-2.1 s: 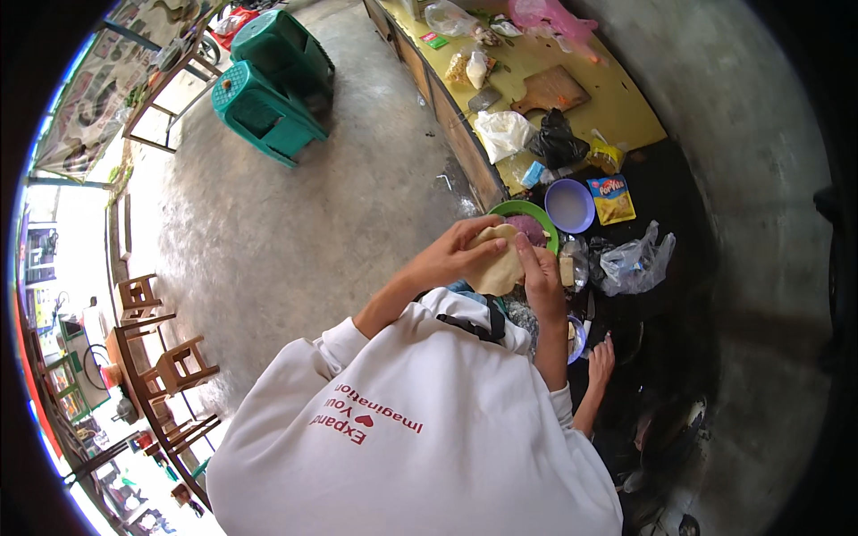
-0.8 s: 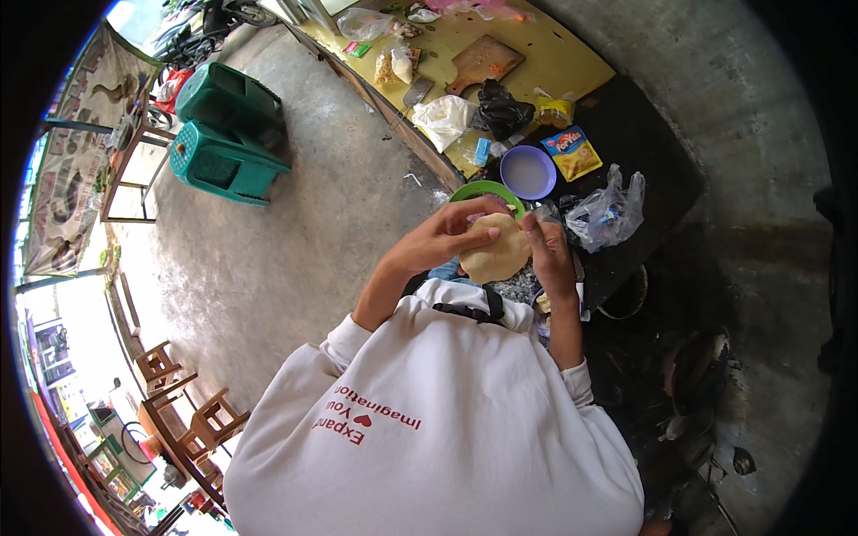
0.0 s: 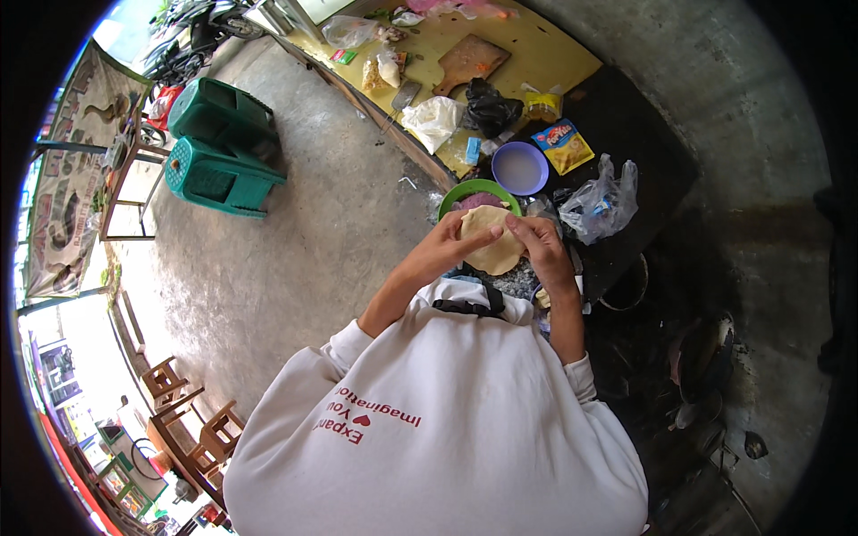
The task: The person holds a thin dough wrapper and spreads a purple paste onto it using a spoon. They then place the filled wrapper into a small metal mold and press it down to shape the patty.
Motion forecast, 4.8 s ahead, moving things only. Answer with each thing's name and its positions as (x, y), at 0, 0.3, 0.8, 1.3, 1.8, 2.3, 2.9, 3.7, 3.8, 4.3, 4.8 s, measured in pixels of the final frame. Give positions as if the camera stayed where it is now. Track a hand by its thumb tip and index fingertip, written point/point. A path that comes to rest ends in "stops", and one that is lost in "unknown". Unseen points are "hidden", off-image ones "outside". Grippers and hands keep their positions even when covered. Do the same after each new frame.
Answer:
flat round dough wrapper: (491, 240) (493, 232) (510, 240) (504, 247) (512, 246) (502, 242) (501, 237) (499, 234) (499, 231) (497, 238) (498, 228)
left hand: (497, 230)/(505, 227) (500, 227)/(506, 223) (492, 219)/(503, 218) (497, 218)/(496, 234) (501, 233)/(505, 233) (508, 243)/(499, 211) (504, 241)/(502, 244) (501, 221)/(507, 222) (499, 222)/(507, 223) (505, 231)/(508, 230) (477, 203)/(508, 207)
right hand: (510, 217)/(496, 235) (524, 206)/(507, 227) (533, 214)/(514, 220) (527, 223)/(517, 238) (537, 214)/(524, 231) (519, 218)/(513, 231) (506, 224)/(511, 234) (527, 216)/(522, 227) (528, 215)/(520, 225) (517, 219)/(514, 223) (511, 220)/(509, 223)

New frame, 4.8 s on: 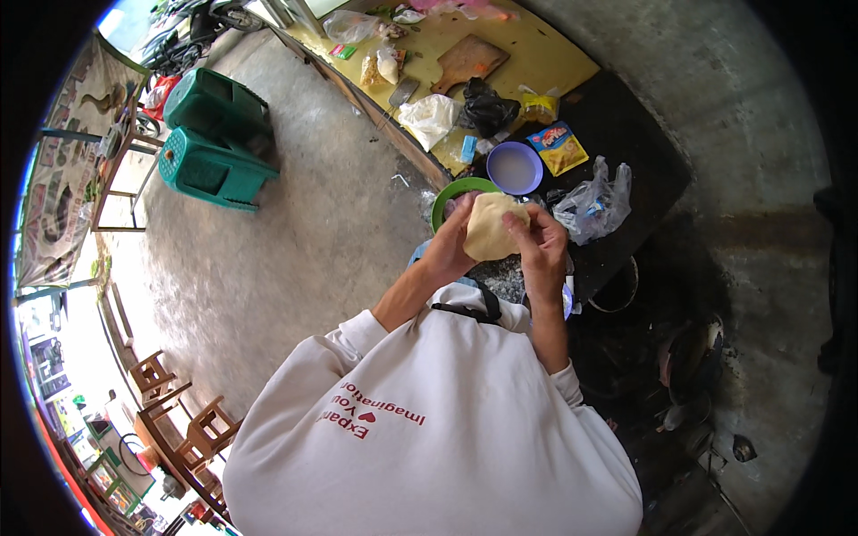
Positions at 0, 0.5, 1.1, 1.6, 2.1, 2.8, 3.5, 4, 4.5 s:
flat round dough wrapper: (493, 225) (478, 240) (465, 232) (442, 251) (435, 255) (460, 248) (458, 246) (456, 248) (455, 255)
left hand: (473, 199)/(503, 204) (482, 250)/(481, 250) (472, 246)/(473, 250) (448, 266)/(449, 271) (445, 272)/(444, 280) (459, 271)/(456, 282) (446, 265)/(451, 282) (442, 262)/(438, 286) (442, 251)/(427, 290)
right hand: (507, 217)/(505, 220) (486, 220)/(487, 235) (469, 213)/(472, 223) (453, 228)/(456, 241) (449, 230)/(440, 236) (483, 226)/(479, 234) (475, 227)/(469, 224) (472, 221)/(467, 224) (478, 225)/(468, 234)

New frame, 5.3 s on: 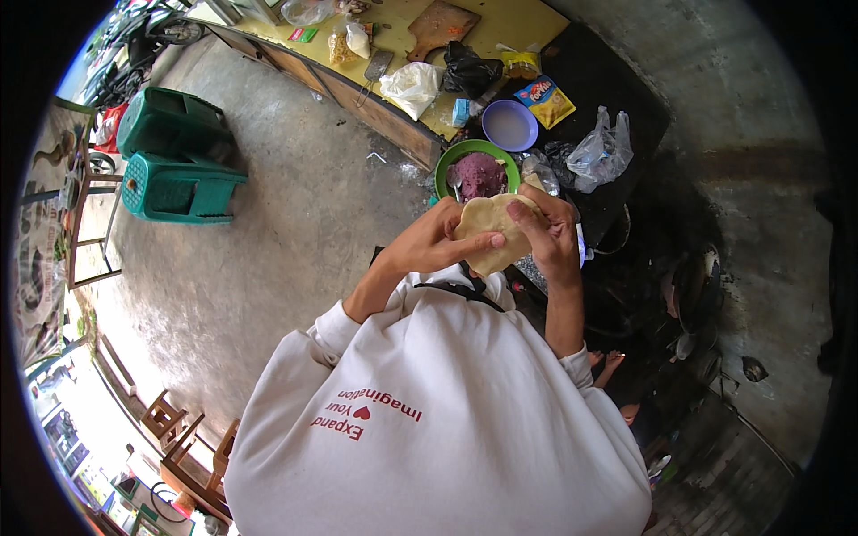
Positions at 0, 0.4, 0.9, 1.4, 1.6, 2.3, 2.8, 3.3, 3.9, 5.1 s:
flat round dough wrapper: (495, 232) (490, 235) (482, 244) (484, 225) (475, 237) (453, 207) (471, 202) (472, 195) (476, 206) (473, 211)
left hand: (497, 247)/(488, 243) (493, 241)/(486, 247) (489, 231)/(476, 256) (490, 229)/(497, 208) (488, 236)/(489, 223) (437, 178)/(458, 186) (461, 195)/(469, 201) (474, 199)/(470, 170) (468, 187)/(481, 192) (471, 217)/(479, 182)
right hand: (508, 205)/(522, 226) (516, 196)/(516, 216) (497, 213)/(491, 236) (495, 197)/(501, 224) (485, 207)/(485, 238) (470, 198)/(464, 222) (496, 186)/(477, 195) (481, 187)/(467, 188) (491, 186)/(473, 198) (475, 232)/(465, 220)

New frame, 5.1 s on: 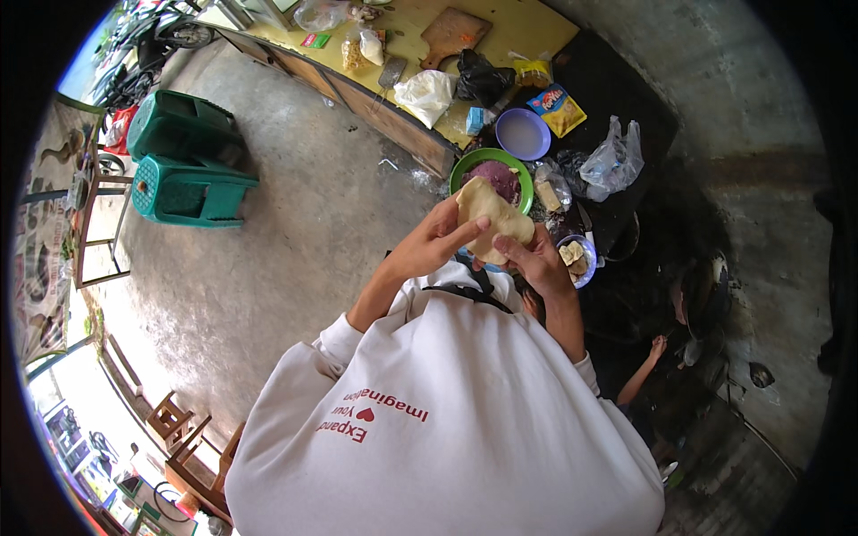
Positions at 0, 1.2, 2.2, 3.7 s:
flat round dough wrapper: (492, 221) (472, 241) (461, 241) (527, 217)
left hand: (490, 227)/(497, 192) (477, 218)/(482, 218) (472, 220)/(471, 230) (523, 215)/(515, 201)
right hand: (494, 241)/(483, 229) (496, 237)/(473, 240) (486, 222)/(477, 241) (563, 173)/(531, 197)

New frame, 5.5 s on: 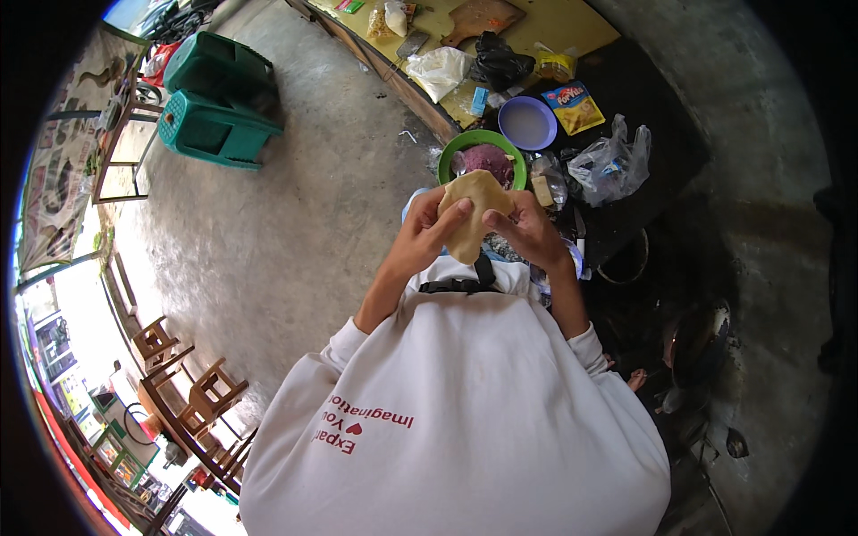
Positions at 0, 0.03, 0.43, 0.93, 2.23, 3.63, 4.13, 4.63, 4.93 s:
flat round dough wrapper: (473, 212) (473, 212) (463, 236) (472, 226) (477, 214) (483, 210) (452, 202) (448, 196) (457, 202)
left hand: (466, 203)/(480, 198) (465, 202)/(479, 197) (457, 211)/(472, 223) (467, 212)/(473, 224) (474, 211)/(473, 221) (390, 168)/(444, 190) (414, 157)/(478, 143) (410, 157)/(467, 135) (447, 161)/(501, 147)
right hand: (487, 207)/(475, 214) (477, 210)/(469, 215) (465, 235)/(456, 239) (476, 217)/(465, 226) (478, 209)/(470, 212) (517, 198)/(492, 186) (500, 207)/(505, 187) (564, 188)/(504, 109) (465, 148)/(454, 92)

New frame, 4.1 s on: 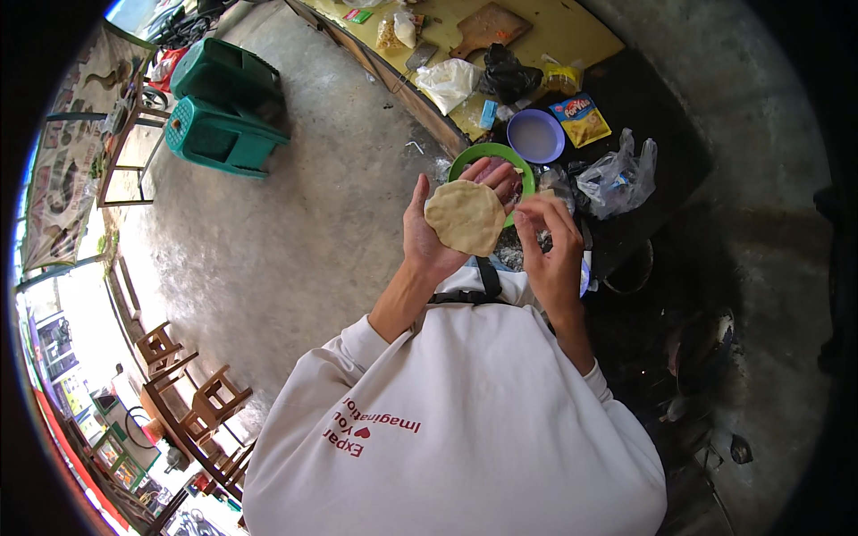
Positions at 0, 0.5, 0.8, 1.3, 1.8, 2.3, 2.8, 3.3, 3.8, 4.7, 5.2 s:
flat round dough wrapper: (465, 217) (461, 211) (472, 218) (452, 201) (469, 263) (472, 220) (480, 229) (452, 235) (453, 248) (468, 241) (462, 254)
left hand: (428, 172)/(491, 159) (424, 172)/(480, 150) (462, 177)/(514, 163) (416, 171)/(457, 138) (422, 184)/(498, 160) (450, 164)/(494, 140) (458, 166)/(513, 156) (419, 180)/(477, 165) (421, 185)/(485, 199) (473, 237)/(483, 245) (459, 243)/(473, 258)
right hand: (513, 222)/(517, 203) (581, 209)/(521, 129) (484, 166)/(471, 109) (486, 159)/(477, 146) (505, 242)/(511, 225) (517, 166)/(532, 123) (497, 102)/(466, 85) (434, 173)/(435, 160) (469, 230)/(481, 226) (472, 224)/(474, 232) (470, 224)/(469, 236)

